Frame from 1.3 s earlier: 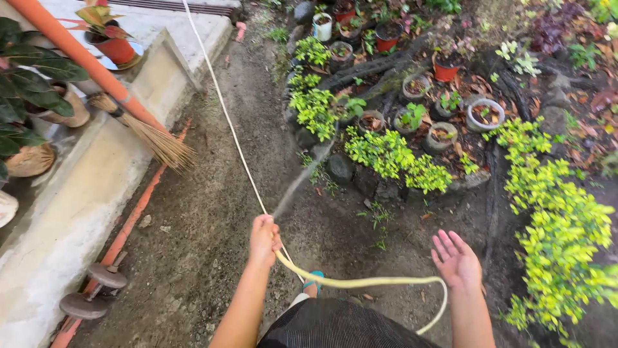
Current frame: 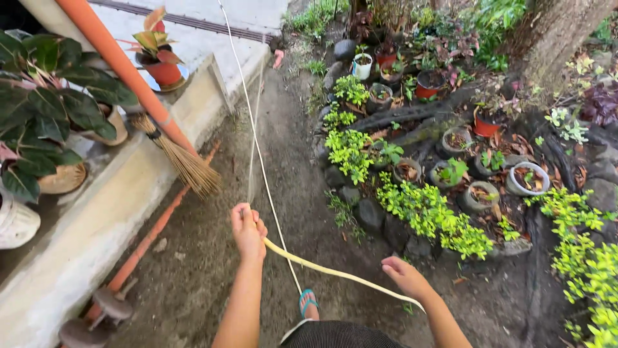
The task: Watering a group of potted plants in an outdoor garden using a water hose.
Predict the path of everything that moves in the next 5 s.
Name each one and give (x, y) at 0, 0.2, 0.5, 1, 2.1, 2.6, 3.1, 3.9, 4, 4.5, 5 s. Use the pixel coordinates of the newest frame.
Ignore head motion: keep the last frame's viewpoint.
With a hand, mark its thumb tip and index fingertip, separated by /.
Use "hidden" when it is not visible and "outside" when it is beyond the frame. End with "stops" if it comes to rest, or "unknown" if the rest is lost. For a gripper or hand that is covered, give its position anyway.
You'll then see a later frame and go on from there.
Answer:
pale yellow garden hose: (314, 267) (304, 254) (303, 233) (310, 223) (342, 238) (343, 246) (358, 255) (342, 260) (339, 244) (339, 225) (336, 230)
left hand: (246, 209)/(247, 207) (240, 198)/(241, 196) (237, 187)/(240, 186) (253, 176)/(255, 174) (315, 171)/(318, 170) (335, 186)/(337, 183) (374, 220)/(376, 217) (316, 197)/(317, 199) (308, 189)/(309, 190) (303, 169)/(304, 170) (308, 170)/(308, 171)
right hand: (383, 270)/(381, 266) (390, 260)/(389, 255) (395, 247)/(394, 244) (400, 222)/(399, 217) (400, 229)/(396, 225) (410, 224)/(407, 220) (455, 197)/(445, 195) (477, 237)/(473, 231) (482, 242)/(478, 237) (489, 259)/(486, 253) (488, 257)/(486, 252)

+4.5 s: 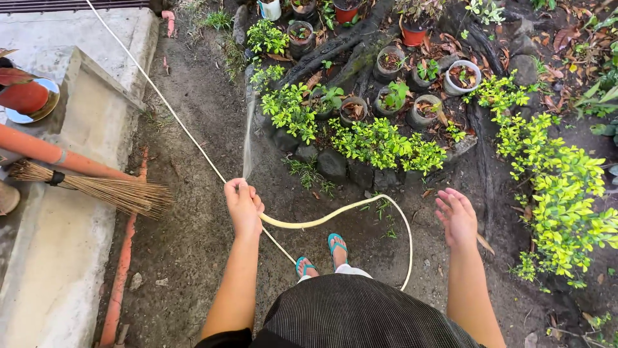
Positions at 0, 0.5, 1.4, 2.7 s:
pale yellow garden hose: (304, 225) (303, 232) (327, 247) (357, 225)
left hand: (243, 182)/(244, 183) (248, 180)/(249, 181) (307, 185)/(307, 185) (367, 172)/(367, 172)
right hand: (452, 196)/(448, 190) (450, 195)/(447, 190) (458, 214)/(457, 207) (519, 258)/(519, 252)

